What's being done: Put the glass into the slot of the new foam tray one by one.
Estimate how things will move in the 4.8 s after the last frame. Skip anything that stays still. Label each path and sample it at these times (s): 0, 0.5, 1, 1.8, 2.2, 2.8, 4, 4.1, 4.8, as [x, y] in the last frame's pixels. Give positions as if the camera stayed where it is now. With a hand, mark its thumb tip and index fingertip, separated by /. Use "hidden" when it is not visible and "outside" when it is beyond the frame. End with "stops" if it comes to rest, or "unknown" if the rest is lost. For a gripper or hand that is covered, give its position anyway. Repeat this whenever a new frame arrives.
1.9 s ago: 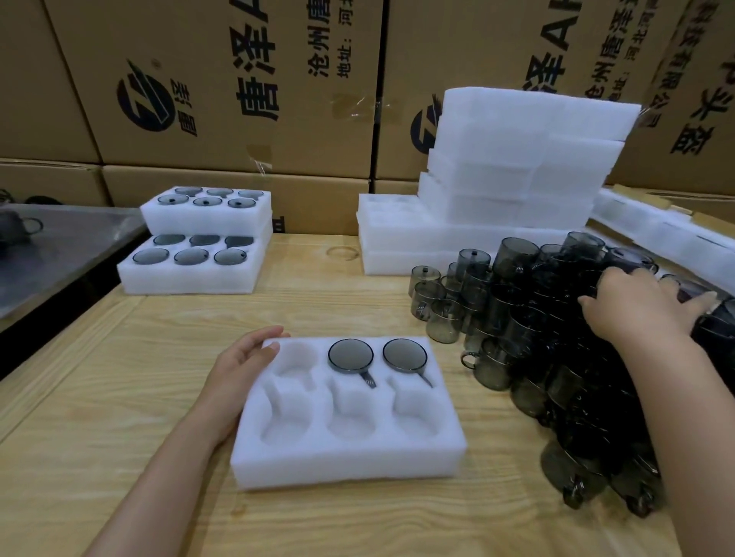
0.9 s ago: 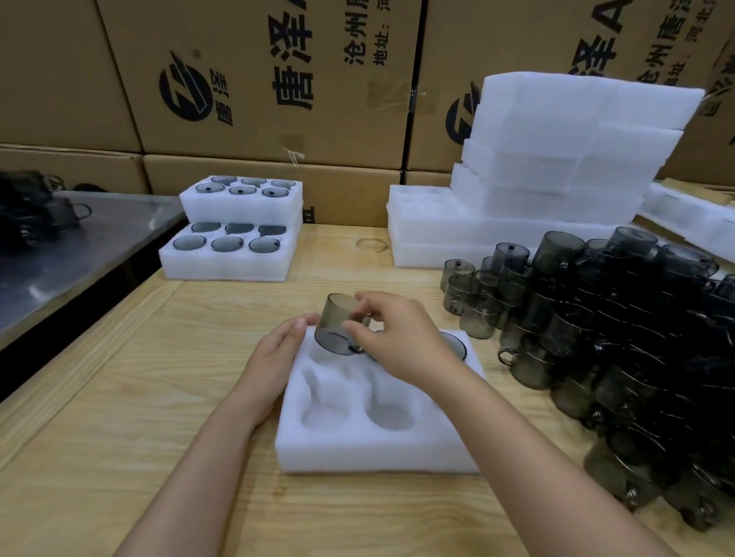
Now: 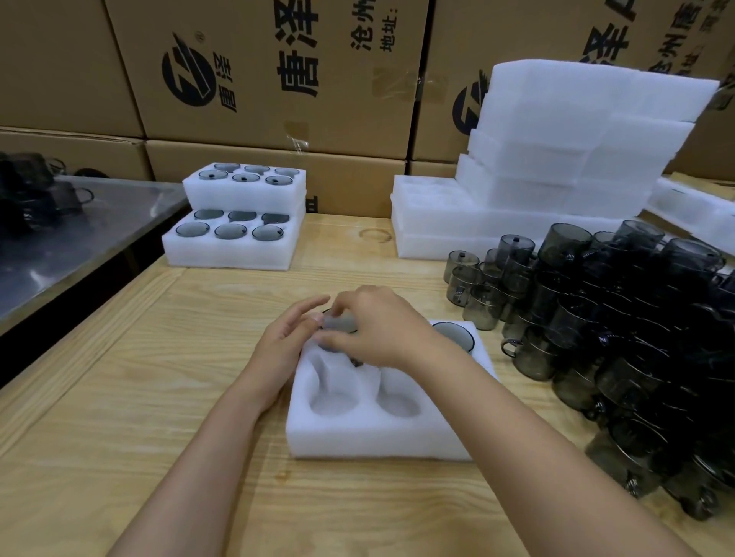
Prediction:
smoky glass cup: [564, 246] [564, 246] [564, 246] [551, 240] [510, 251] [422, 331] [479, 393] [472, 387] [470, 384]
left hand: [321, 314]/[335, 301] [321, 331]/[323, 286] [323, 329]/[328, 304] [321, 328]/[327, 307] [326, 327]/[327, 308] [428, 361]/[420, 295] [407, 354]/[444, 316] [419, 348]/[446, 318] [502, 352]/[504, 317]
right hand: [320, 324]/[333, 312] [313, 303]/[314, 291] [427, 243]/[427, 230] [567, 244]/[564, 245] [503, 245]/[515, 250] [434, 346]/[433, 335] [449, 384]/[421, 358] [446, 385]/[417, 356] [420, 378]/[411, 318]

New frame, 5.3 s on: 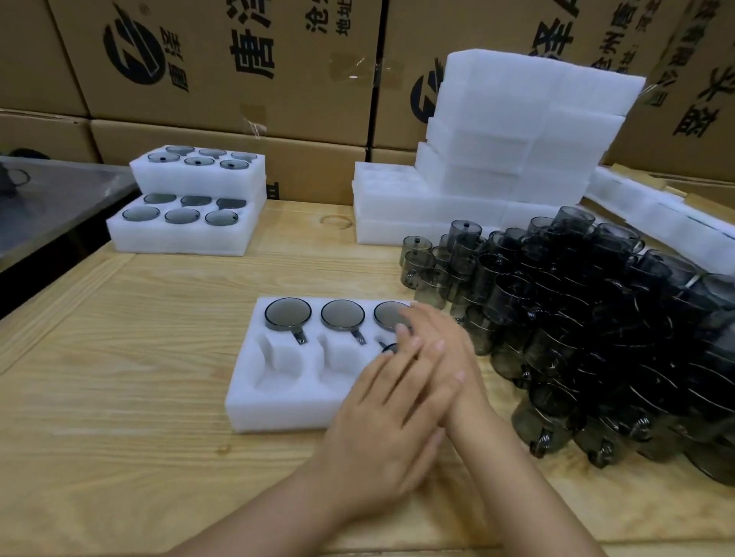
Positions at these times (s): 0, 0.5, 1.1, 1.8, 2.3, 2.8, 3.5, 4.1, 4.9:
smoky glass cup: [390, 350] [405, 363] stops
smoky glass cup: [554, 348] [539, 347] [527, 340] [362, 349] [336, 352] [335, 368] [343, 362] stops
smoky glass cup: hidden hidden hidden hidden hidden hidden [642, 315] [635, 321] [514, 284]
left hand: [440, 422]/[457, 369] [414, 449]/[435, 442] [411, 431]/[428, 433] [297, 315]/[318, 307] [320, 318]/[331, 310] [331, 346]/[335, 303] [220, 296]/[233, 281] [215, 315]/[227, 301] [242, 316]/[249, 305]
right hand: [396, 321]/[389, 317] [543, 335]/[552, 340] [534, 332]/[536, 337] [375, 364]/[387, 369] [323, 377]/[307, 322] [314, 386]/[322, 312] [599, 298]/[688, 267] [607, 303]/[628, 316] [523, 259]/[527, 274]

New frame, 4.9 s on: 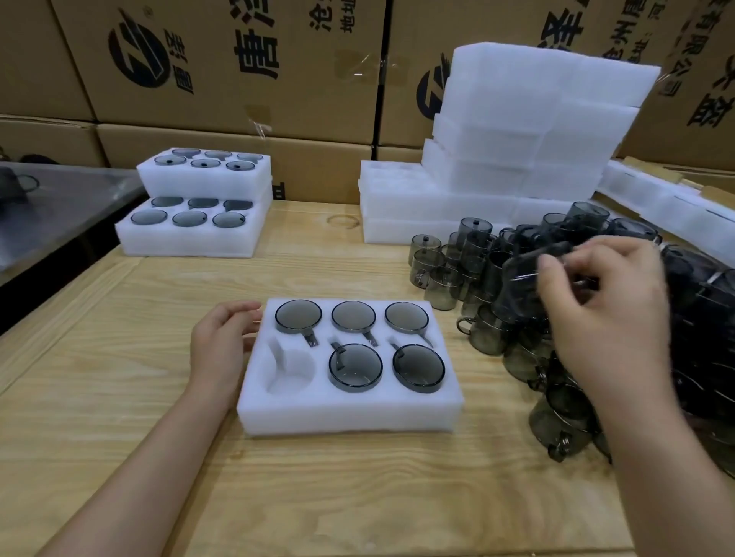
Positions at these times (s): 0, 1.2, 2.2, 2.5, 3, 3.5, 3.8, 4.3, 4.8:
white foam tray: [351, 365] [351, 365] [351, 365] [341, 366] [345, 365] [317, 320] [292, 295] [188, 199] [182, 195]
smoky glass cup: [297, 316] [297, 316] [297, 316] [298, 317] [293, 317] [269, 269] [259, 252] [156, 171] [160, 169]
smoky glass cup: [418, 366] [418, 366] [418, 366] [405, 358] [412, 367] [384, 320] [353, 296] [240, 189] [223, 189]
smoky glass cup: [355, 366] [355, 366] [355, 366] [348, 369] [348, 368] [319, 313] [293, 288] [188, 190] [178, 185]
smoky glass cup: [532, 284] [276, 359] [292, 366] [299, 367] [296, 361] [259, 310] [237, 285] [133, 192] [132, 182]
left hand: [252, 319]/[259, 307] [267, 317]/[272, 295] [268, 308]/[279, 303] [325, 355]/[301, 309] [339, 353]/[260, 291] [250, 293]/[256, 280] [268, 283]/[236, 296] [172, 181]/[121, 224] [157, 169]/[108, 221]
right hand: [541, 258]/[546, 274] [244, 355]/[276, 330] [286, 305]/[295, 279] [380, 343]/[415, 312] [434, 330]/[427, 331] [404, 317]/[390, 298] [368, 297]/[376, 282] [320, 312]/[318, 304] [310, 346]/[303, 328]

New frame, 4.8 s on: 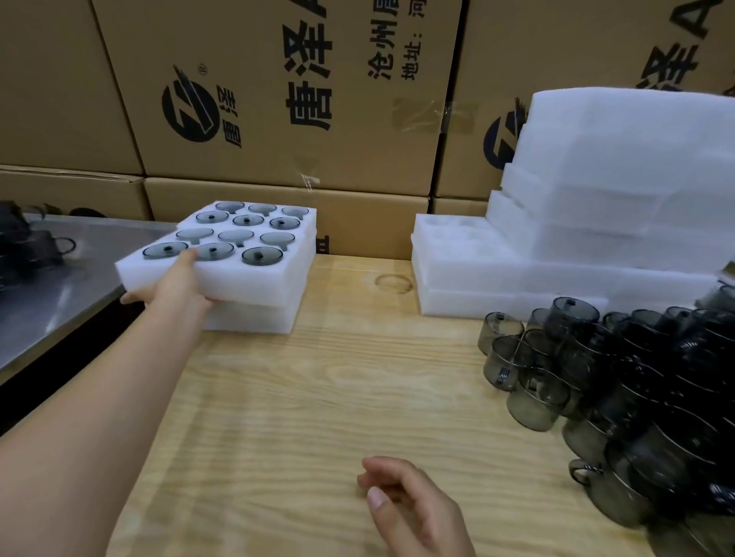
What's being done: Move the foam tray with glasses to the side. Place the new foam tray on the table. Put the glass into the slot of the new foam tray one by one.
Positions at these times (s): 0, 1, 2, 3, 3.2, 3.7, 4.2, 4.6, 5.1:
white foam tray: [462, 249] [462, 249] [390, 320] outside outside outside stops
smoky glass cup: hidden hidden outside outside outside outside [722, 332] [720, 336] [550, 431]
left hand: [191, 237]/[136, 292] [410, 288]/[394, 243] [462, 420]/[439, 405] [316, 467]/[312, 403] [320, 473]/[324, 414] [324, 475]/[332, 414] [323, 473]/[332, 417] [323, 473]/[332, 417] [332, 477]/[331, 417]
right hand: [362, 502]/[355, 478] [405, 469]/[387, 482] [491, 470]/[510, 425] [544, 544]/[526, 481] [624, 530]/[617, 461] outside [719, 353]/[723, 311] outside/[733, 342] [541, 402]/[546, 418]

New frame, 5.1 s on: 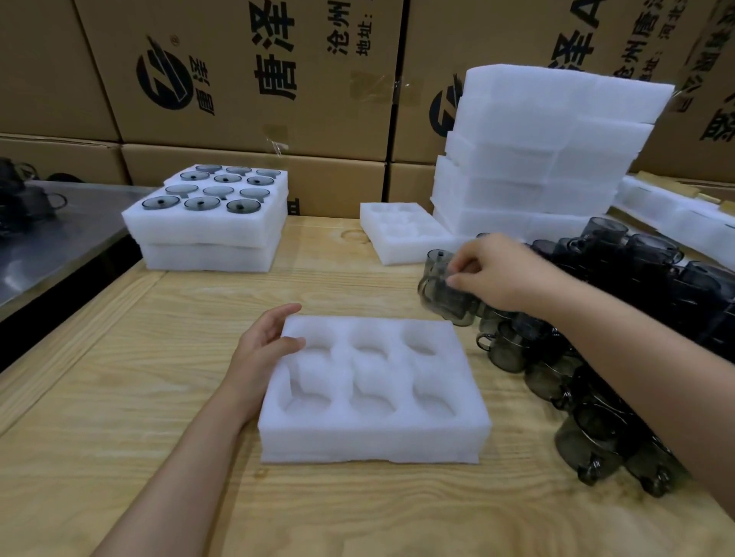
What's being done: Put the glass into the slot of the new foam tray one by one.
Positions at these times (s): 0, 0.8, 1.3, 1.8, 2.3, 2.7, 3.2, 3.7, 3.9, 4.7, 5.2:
smoky glass cup: [450, 293] [429, 329] [427, 335] stops
smoky glass cup: [650, 255] [650, 255] [650, 255] [650, 255] [650, 255] [650, 255] [636, 255] [618, 257] [622, 250] [379, 324] [370, 329]
right hand: [446, 277]/[447, 284] [420, 333]/[415, 289] [400, 344]/[419, 306] [382, 323]/[386, 295] [389, 306]/[393, 305] [401, 290]/[414, 265] [599, 255]/[625, 251] [637, 264]/[617, 267] [633, 254]/[618, 252] [359, 306]/[367, 291] [375, 320]/[345, 299]

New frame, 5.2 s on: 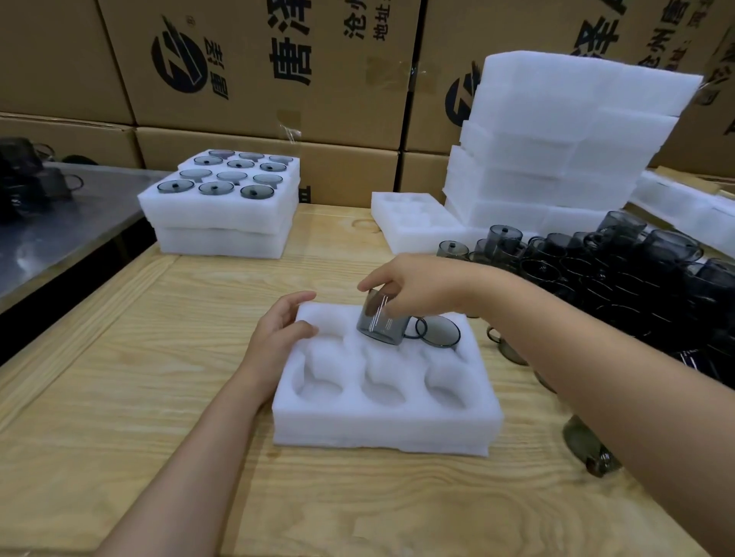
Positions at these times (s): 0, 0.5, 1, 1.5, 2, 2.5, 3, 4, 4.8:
smoky glass cup: [384, 317] [387, 321] [393, 328] stops
smoky glass cup: [727, 282] [727, 282] [727, 282] [727, 282] [727, 282] [694, 270] [668, 259] [644, 251] [550, 206]
left hand: [314, 333]/[320, 297] [316, 333]/[321, 297] [333, 292]/[339, 265] [399, 313]/[392, 287] [344, 277]/[355, 276] [293, 326]/[299, 313] [293, 327]/[302, 318] stops
right hand: [388, 308]/[359, 287] [359, 314]/[375, 294] [350, 279]/[354, 305] [357, 332]/[344, 295] [385, 291]/[384, 281] [630, 231]/[671, 218] [661, 258]/[646, 247] [617, 255]/[630, 253] [548, 187]/[549, 195]

